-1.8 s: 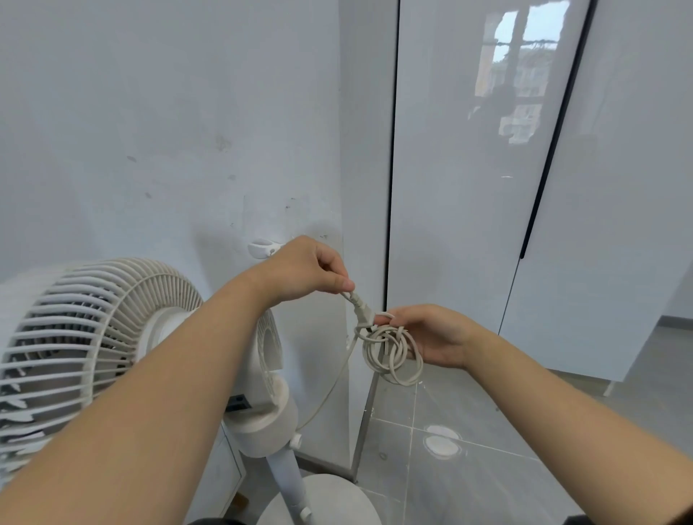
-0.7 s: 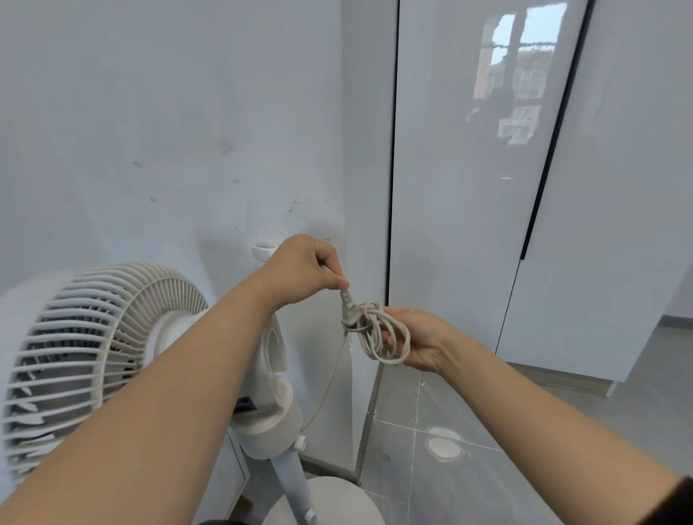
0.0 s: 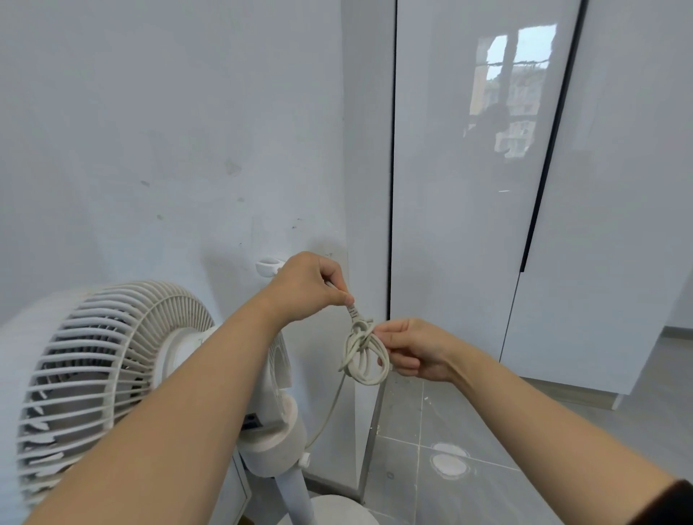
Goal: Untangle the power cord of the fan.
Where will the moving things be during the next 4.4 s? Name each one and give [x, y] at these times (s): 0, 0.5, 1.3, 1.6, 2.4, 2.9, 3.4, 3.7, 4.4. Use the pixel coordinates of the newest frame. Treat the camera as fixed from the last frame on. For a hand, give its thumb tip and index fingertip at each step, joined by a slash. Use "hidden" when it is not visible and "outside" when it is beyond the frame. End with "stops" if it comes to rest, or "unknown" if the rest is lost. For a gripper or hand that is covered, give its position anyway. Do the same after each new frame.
beige fan power cord with plug: [362, 350] [358, 349] [360, 337] [366, 338] [357, 332] [355, 336] [336, 323] [330, 316] [330, 309]
left hand: [351, 301]/[344, 300] [351, 300]/[343, 300] [363, 287]/[328, 296] [382, 323]/[367, 332] [339, 305]/[342, 327] [363, 323]/[345, 321] [329, 298]/[328, 311] [323, 292]/[320, 290] [333, 283]/[329, 294]
right hand: [369, 337]/[366, 345] [365, 342]/[363, 337] [361, 329]/[368, 328] [366, 325]/[368, 324] [387, 309]/[398, 320] [383, 305]/[392, 317] [416, 315]/[435, 317] [427, 314]/[425, 319] [347, 344]/[339, 319]

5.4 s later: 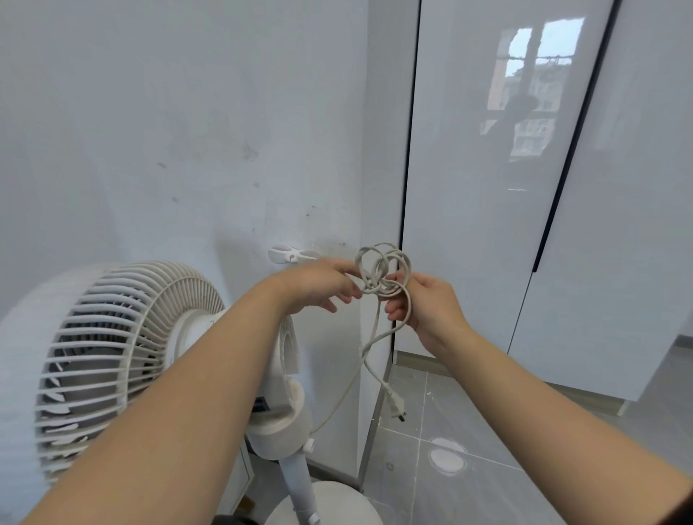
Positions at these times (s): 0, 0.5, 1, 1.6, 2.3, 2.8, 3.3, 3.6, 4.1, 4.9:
beige fan power cord with plug: [382, 279] [386, 281] [362, 281] [374, 269] [375, 289] [375, 293] [378, 292] [389, 300] [392, 296] [388, 303]
left hand: [351, 292]/[368, 284] [383, 264]/[379, 285] [351, 256]/[348, 274] [349, 280]/[359, 277] [356, 292]/[377, 294] [375, 288]/[372, 300] [353, 262]/[353, 269] [333, 268]/[344, 259] [355, 254]/[351, 271] [325, 246]/[330, 261]
right hand: [395, 275]/[383, 283] [392, 276]/[381, 300] [386, 310]/[390, 317] [409, 271]/[401, 283] [392, 295]/[382, 258] [393, 284]/[390, 281] [390, 290]/[396, 293] [392, 306]/[384, 307] [397, 291]/[394, 303] [385, 327]/[386, 320]

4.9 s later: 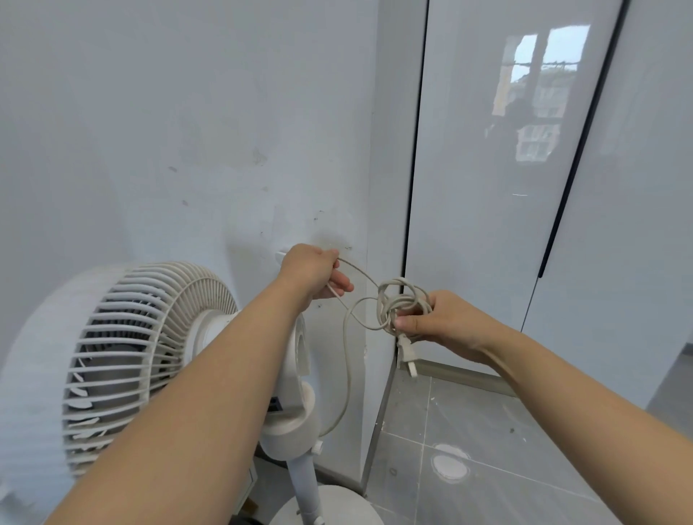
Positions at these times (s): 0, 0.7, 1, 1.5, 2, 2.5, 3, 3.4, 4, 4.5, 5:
beige fan power cord with plug: [394, 306] [400, 303] [395, 308] [399, 304] [402, 309] [430, 312] [411, 293] [399, 281] [381, 286] [380, 284] [388, 294]
left hand: [333, 250]/[337, 264] [375, 291]/[385, 296] [374, 289]/[371, 297] [371, 262]/[372, 276] [369, 253]/[372, 269] [333, 250]/[337, 260] [347, 292]/[353, 288] [368, 312]/[382, 308] [350, 276]/[361, 264] [373, 280]/[382, 259] [383, 291]/[390, 277]
right hand: [391, 331]/[393, 324] [400, 309]/[399, 317] [398, 314]/[388, 321] [405, 291]/[398, 299] [414, 303]/[400, 305] [445, 319]/[426, 314] [420, 289]/[413, 282] [411, 285]/[404, 275] [406, 289]/[411, 272] [386, 296]/[391, 301] [399, 302]/[383, 290]

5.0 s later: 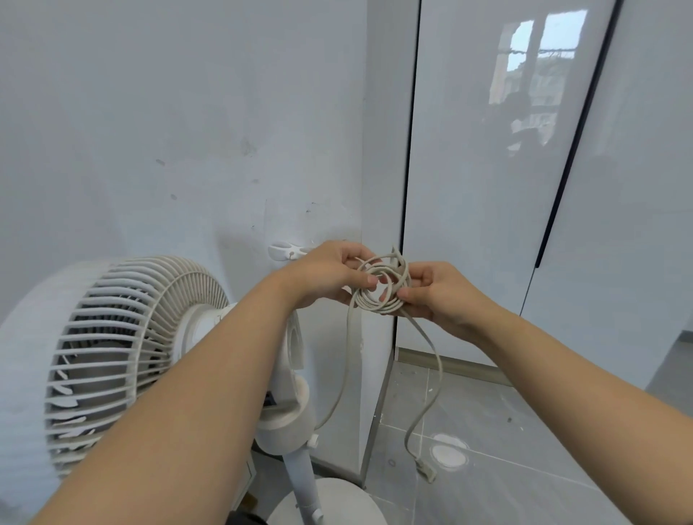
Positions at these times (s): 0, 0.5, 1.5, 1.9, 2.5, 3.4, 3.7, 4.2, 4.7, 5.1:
beige fan power cord with plug: [382, 287] [380, 285] [395, 296] [379, 296] [399, 306] [385, 291] [384, 284] [390, 289] [396, 285] [402, 281]
left hand: [377, 284]/[383, 270] [388, 280]/[386, 271] [364, 263]/[367, 258] [357, 262]/[361, 270] [318, 251]/[328, 240] [384, 286]/[366, 284] [379, 269]/[371, 286] [367, 260]/[364, 274] [366, 255]/[366, 269] [335, 239]/[344, 254]
right hand: [394, 295]/[377, 283] [379, 294]/[386, 295] [409, 296]/[410, 310] [393, 293]/[389, 303] [416, 298]/[414, 315] [390, 269]/[398, 290] [395, 267]/[402, 286] [417, 283]/[401, 284] [405, 282]/[401, 285] [419, 284]/[418, 287]

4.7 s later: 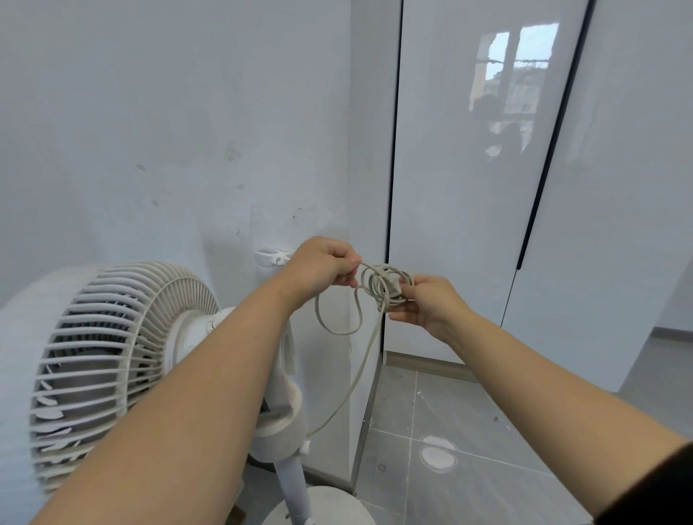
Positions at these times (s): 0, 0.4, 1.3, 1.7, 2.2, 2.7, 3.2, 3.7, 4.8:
beige fan power cord with plug: [383, 289] [389, 286] [400, 302] [398, 303] [363, 298] [396, 311] [381, 326] [382, 320] [357, 334]
left hand: [353, 260]/[353, 274] [322, 244]/[331, 259] [352, 288]/[377, 272] [368, 273]/[360, 287] [349, 279]/[352, 289] [342, 277]/[345, 283] [344, 278]/[351, 287] [344, 279]/[347, 285] [325, 243]/[331, 251]
right hand: [392, 286]/[388, 289] [406, 288]/[405, 291] [402, 311]/[393, 290] [403, 297]/[391, 279] [356, 301]/[366, 293] [418, 282]/[410, 279] [387, 269]/[393, 286] [415, 280]/[407, 243] [410, 328]/[394, 296]

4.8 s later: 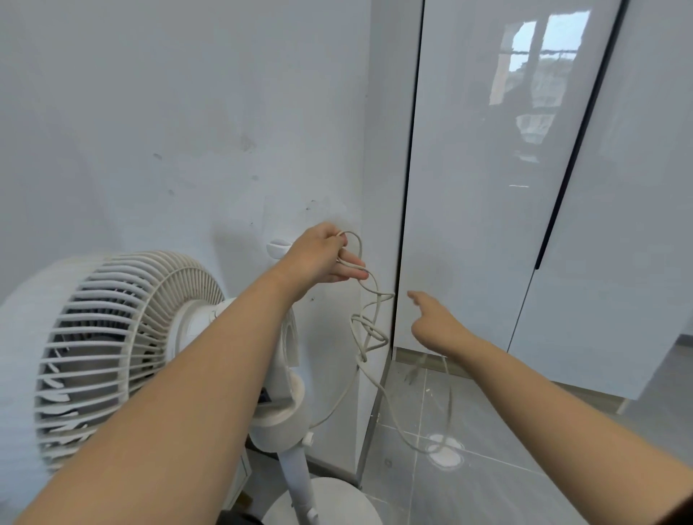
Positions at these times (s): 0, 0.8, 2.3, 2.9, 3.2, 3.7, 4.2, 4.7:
beige fan power cord with plug: [368, 330] [369, 321] [362, 298] [364, 298] [374, 295] [356, 279] [362, 262] [382, 269]
left hand: [338, 236]/[344, 245] [336, 250]/[346, 255] [361, 267]/[361, 287] [363, 320]/[351, 319] [362, 290]/[368, 309] [350, 261]/[358, 279] [342, 266]/[346, 281] [363, 291]/[362, 292]
right hand: [423, 326]/[407, 292] [373, 264]/[369, 281] [350, 336]/[342, 331] [469, 228]/[461, 233] [432, 257]/[425, 264] [335, 359]/[332, 379] [401, 250]/[400, 253] [443, 212]/[433, 225]

